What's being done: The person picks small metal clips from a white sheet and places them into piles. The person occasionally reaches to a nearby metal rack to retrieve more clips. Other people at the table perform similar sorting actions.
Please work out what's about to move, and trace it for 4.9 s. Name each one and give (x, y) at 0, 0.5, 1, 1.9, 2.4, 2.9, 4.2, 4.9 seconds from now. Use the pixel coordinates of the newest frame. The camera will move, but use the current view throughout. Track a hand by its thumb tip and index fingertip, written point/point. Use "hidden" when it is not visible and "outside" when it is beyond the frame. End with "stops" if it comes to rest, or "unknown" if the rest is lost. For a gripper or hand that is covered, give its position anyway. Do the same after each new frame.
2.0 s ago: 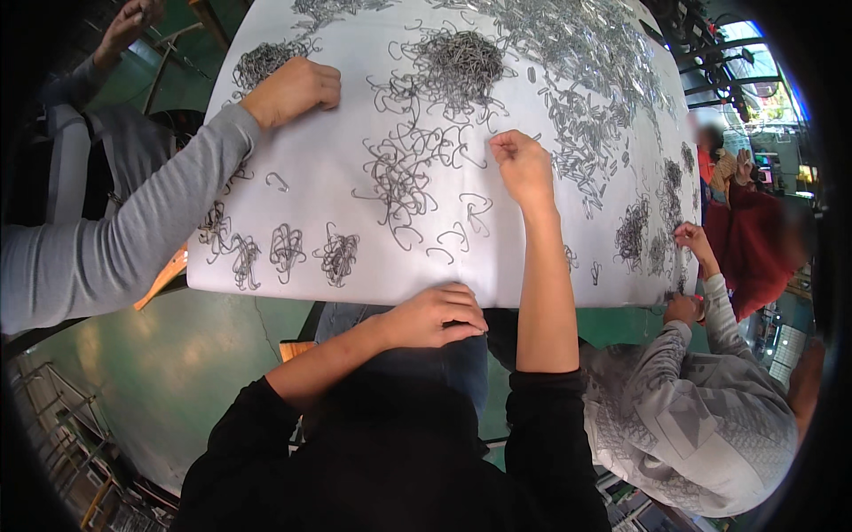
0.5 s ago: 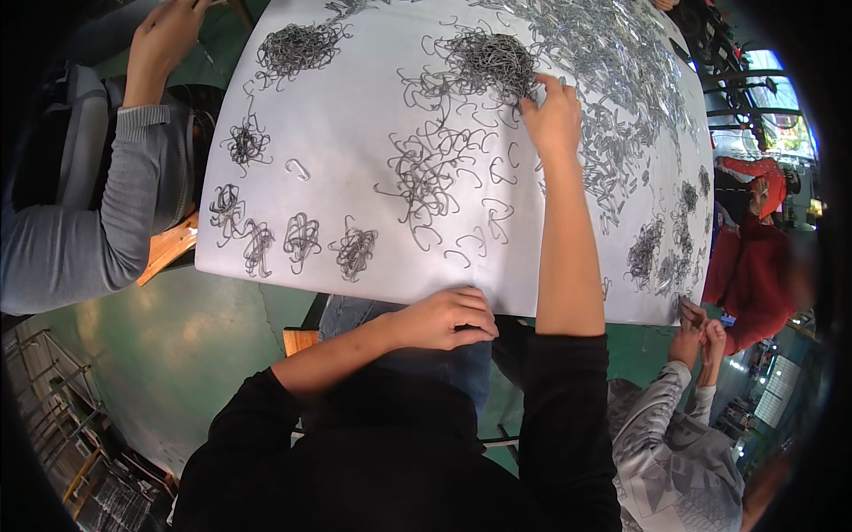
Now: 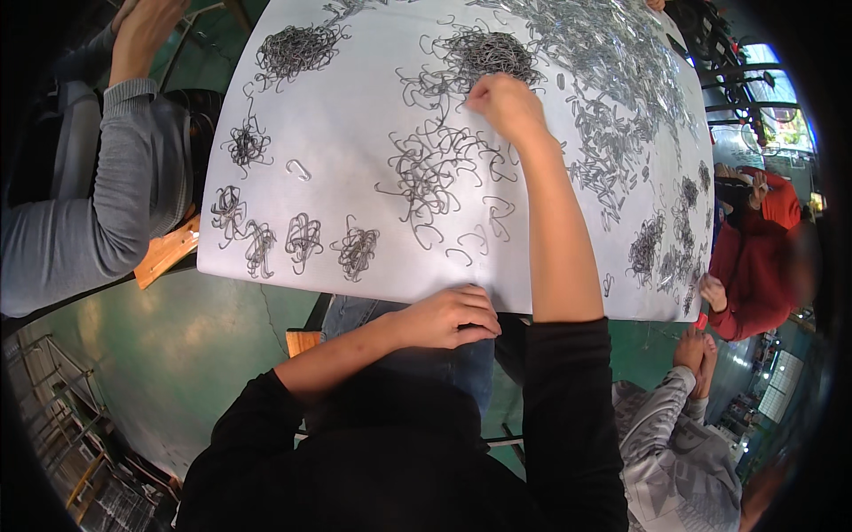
small curved metal hook: (465, 101) (483, 103) (490, 140) (560, 244) hidden hidden hidden hidden
small curved metal hook: hidden hidden hidden hidden (445, 111) (465, 97) (579, 242) hidden
right hand: (474, 102)/(475, 100) (491, 108)/(491, 108) (497, 137)/(499, 138) (563, 245)/(572, 243) (451, 113)/(456, 111) (469, 102)/(469, 98) (583, 241)/(590, 233) (510, 150)/(515, 154)

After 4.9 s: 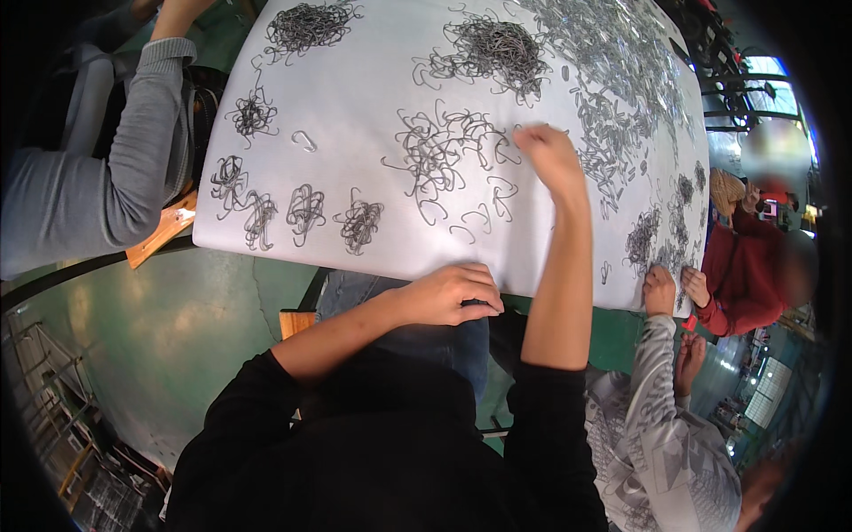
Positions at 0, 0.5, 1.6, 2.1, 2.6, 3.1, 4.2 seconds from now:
tangled bunch of dark metal hooks: (503, 51) (503, 51) (503, 51) (503, 51) (504, 50) (522, 50) (510, 52)
right hand: (514, 135)/(518, 140) (588, 233)/(584, 241) (565, 234)/(572, 238) (521, 128)/(539, 112) (530, 61)/(529, 38) (548, 55)/(551, 25) (505, 166)/(513, 155)

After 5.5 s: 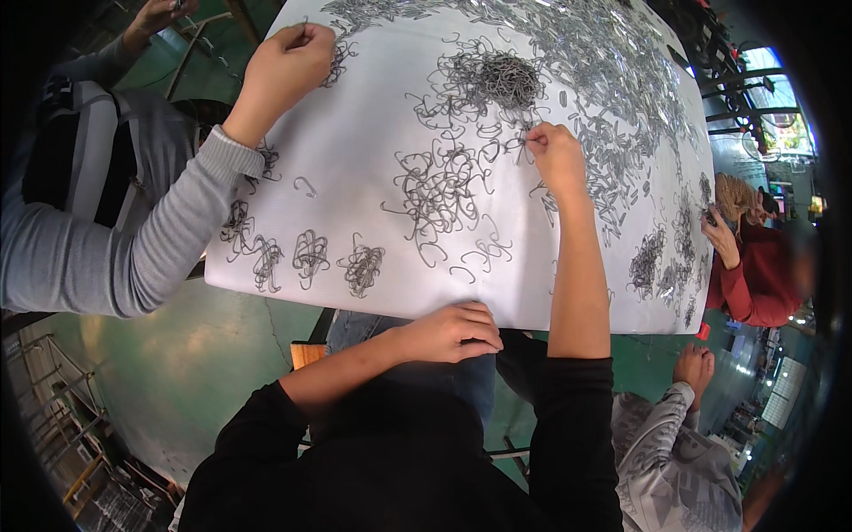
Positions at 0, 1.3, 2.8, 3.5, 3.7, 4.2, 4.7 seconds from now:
small curved metal hook: (524, 141) (494, 195) hidden (532, 349) (536, 357) hidden hidden
left hand: (493, 353)/(497, 348) (491, 351)/(495, 346) (505, 361)/(508, 356) (506, 349)/(521, 332) (511, 356)/(524, 337) (538, 209)/(541, 209) (542, 312)/(549, 301)
right hand: (530, 145)/(529, 131) (509, 190)/(506, 184) (545, 326)/(549, 322) (526, 356)/(527, 353) (529, 360)/(534, 358) (526, 365)/(530, 365) (522, 359)/(525, 358)

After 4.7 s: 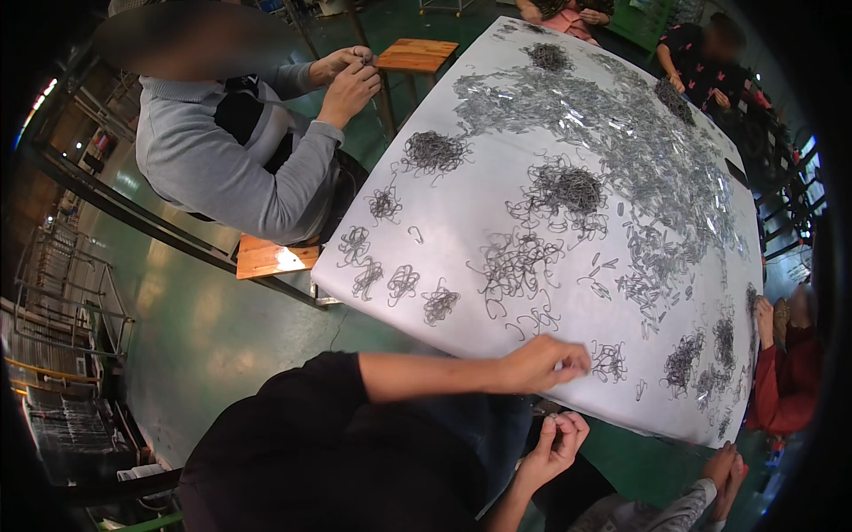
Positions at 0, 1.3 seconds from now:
left hand: (575, 377)/(583, 369) (533, 416)/(543, 410)
right hand: (549, 420)/(552, 420) (567, 409)/(572, 404)

